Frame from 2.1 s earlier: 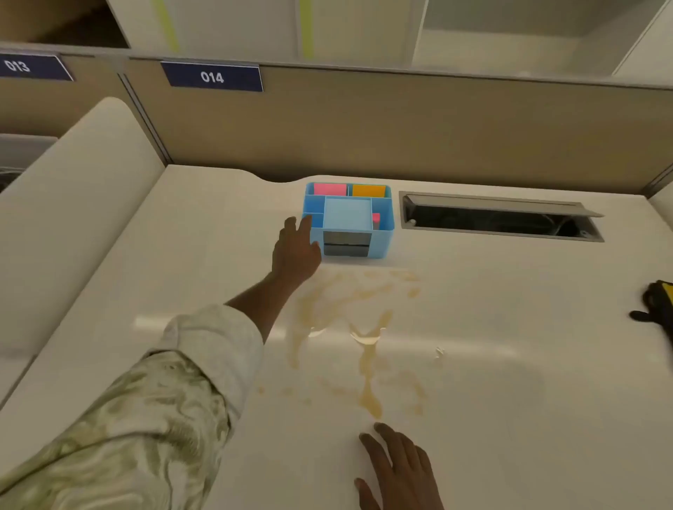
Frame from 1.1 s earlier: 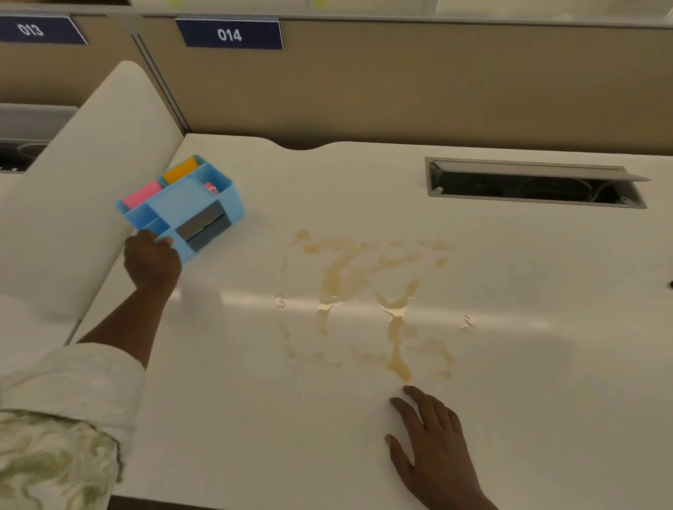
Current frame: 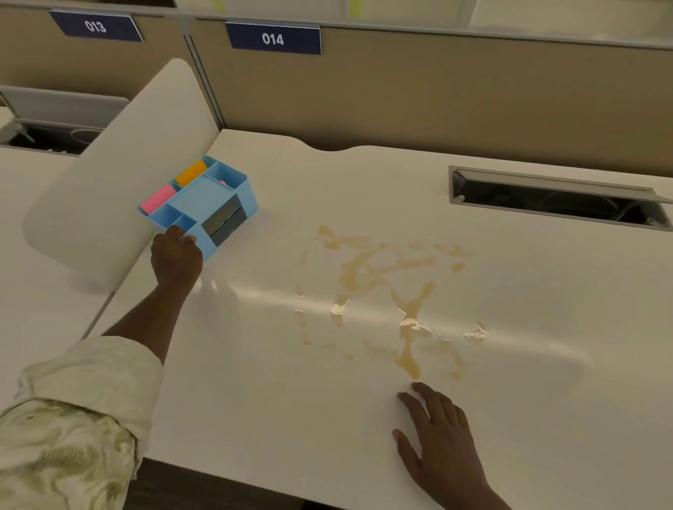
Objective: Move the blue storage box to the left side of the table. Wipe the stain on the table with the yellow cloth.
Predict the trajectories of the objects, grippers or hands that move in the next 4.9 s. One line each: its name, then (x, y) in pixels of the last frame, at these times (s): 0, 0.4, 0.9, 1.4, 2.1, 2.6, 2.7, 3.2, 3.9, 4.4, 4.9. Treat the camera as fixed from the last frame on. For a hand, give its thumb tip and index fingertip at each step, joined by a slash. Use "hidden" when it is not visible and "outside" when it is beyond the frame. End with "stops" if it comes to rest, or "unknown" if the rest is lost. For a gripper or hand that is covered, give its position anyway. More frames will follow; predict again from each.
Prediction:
yellow cloth with black trim: outside outside outside outside (637, 334) (523, 359) (519, 379) (485, 413) (443, 388) (459, 323) (503, 321)
left hand: (191, 236)/(181, 236) (304, 297)/(294, 280) (515, 395)/(518, 367) (636, 371)/(607, 335) (648, 338)/(612, 349) (552, 346)/(552, 334) (547, 360)/(544, 343) (425, 406)/(413, 390) (296, 395)/(280, 384) stops
right hand: (400, 435)/(405, 401) (403, 431)/(406, 400) (533, 402)/(534, 390) outside (657, 361)/(672, 361) (637, 363)/(610, 361) (611, 369)/(583, 374) (490, 398)/(541, 368) (426, 445)/(408, 396) (423, 354)/(426, 312) (466, 323)/(476, 295)

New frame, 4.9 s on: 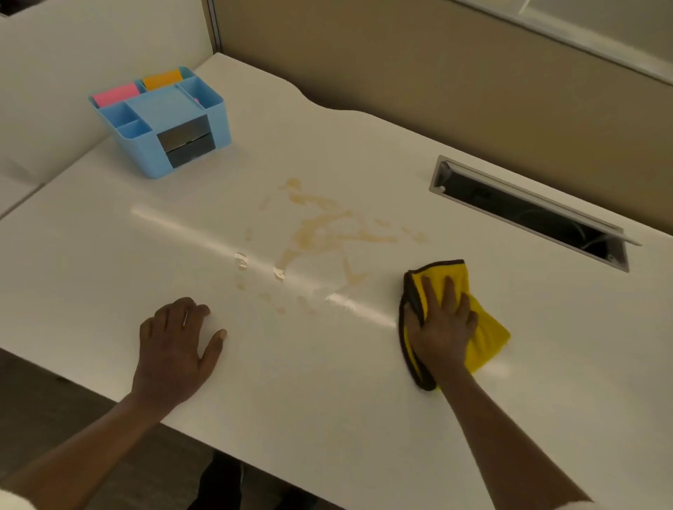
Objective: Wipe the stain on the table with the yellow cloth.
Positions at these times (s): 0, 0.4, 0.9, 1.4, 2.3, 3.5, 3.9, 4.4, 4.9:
yellow cloth with black trim: (449, 321) (496, 323) (474, 339) (449, 358) (537, 389) (509, 303) (491, 348) (428, 304) (386, 249)
left hand: (217, 333)/(200, 318) (218, 332)/(199, 318) (218, 334)/(200, 317) (216, 333)/(198, 317) (249, 351)/(233, 336) (337, 394)/(329, 373) (233, 316)/(219, 303) (215, 264)/(203, 257) (215, 264)/(203, 256)
right hand: (408, 306)/(427, 284) (462, 307)/(477, 284) (446, 329)/(453, 300) (416, 366)/(417, 325) (487, 364)/(514, 349) (467, 279)/(489, 267) (463, 339)/(469, 305) (403, 321)/(393, 284) (368, 258)/(365, 231)

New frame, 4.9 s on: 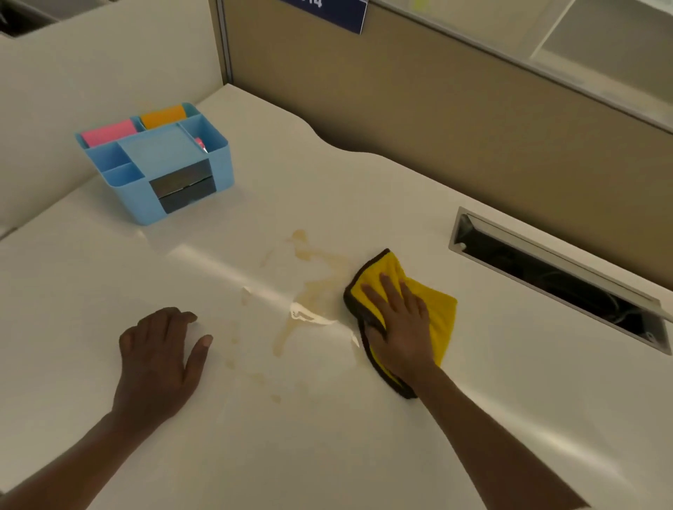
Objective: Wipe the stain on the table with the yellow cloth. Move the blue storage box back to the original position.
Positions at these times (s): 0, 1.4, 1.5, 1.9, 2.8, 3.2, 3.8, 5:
blue storage box: (161, 162) (161, 162) (161, 162) (161, 162) (161, 162) (161, 162) (161, 162) (403, 215)
yellow cloth with black trim: (400, 318) (386, 237) (336, 238) (358, 235) (421, 287) (350, 359) (339, 368) (339, 368)
left hand: (200, 337)/(189, 323) (202, 337)/(192, 324) (201, 337)/(191, 323) (202, 335)/(191, 323) (201, 334)/(188, 321) (201, 338)/(190, 324) (99, 174)/(91, 185) (361, 194)/(356, 198)
right hand: (379, 328)/(376, 295) (332, 226)/(345, 210) (287, 233)/(297, 212) (312, 225)/(324, 207) (383, 289)/(386, 263) (308, 380)/(303, 337) (216, 130)/(229, 147) (447, 239)/(443, 242)

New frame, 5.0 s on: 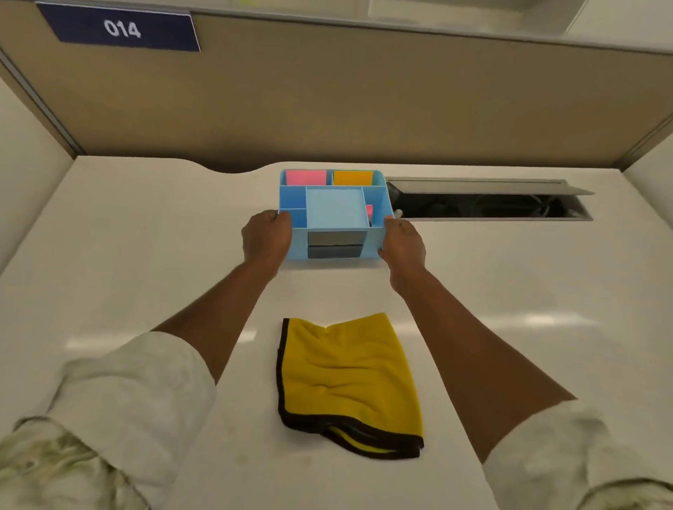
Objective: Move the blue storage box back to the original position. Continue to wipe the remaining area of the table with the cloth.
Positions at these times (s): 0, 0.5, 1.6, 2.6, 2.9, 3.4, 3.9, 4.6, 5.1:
yellow cloth with black trim: (348, 383) (348, 383) (284, 407) (327, 419) (471, 353) (313, 338) (303, 365) (406, 325) (465, 354)
left hand: (285, 214)/(283, 218) (207, 319)/(206, 312) outside outside outside outside outside outside outside
right hand: (386, 218)/(384, 222) (331, 384)/(328, 323) (244, 496)/(217, 452) outside/(281, 493) (437, 403)/(438, 356) (250, 401)/(240, 361) (248, 454)/(205, 434) (362, 373)/(357, 333) (457, 407)/(442, 363)

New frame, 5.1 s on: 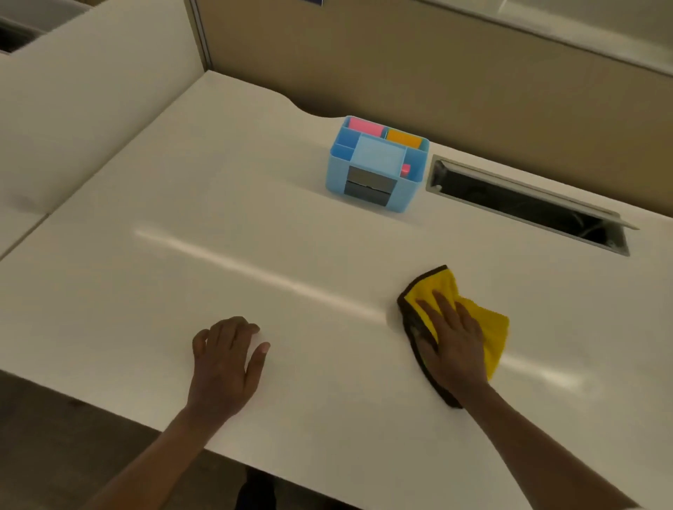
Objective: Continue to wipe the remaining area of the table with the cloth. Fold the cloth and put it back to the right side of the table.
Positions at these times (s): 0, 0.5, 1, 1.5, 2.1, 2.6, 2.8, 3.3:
yellow cloth with black trim: (453, 332) (316, 343) (341, 390) (415, 431) (472, 402) (648, 406) outside outside
left hand: (258, 344)/(253, 335) (270, 306)/(261, 292) (350, 381)/(319, 361) (418, 384)/(409, 383) (469, 369)/(443, 364) (637, 380)/(616, 377) outside/(641, 342) outside/(666, 340)
right hand: (419, 338)/(422, 305) (286, 384)/(278, 345) (379, 447)/(360, 424) (428, 408)/(436, 400) (515, 376)/(509, 367) outside/(669, 379) outside outside

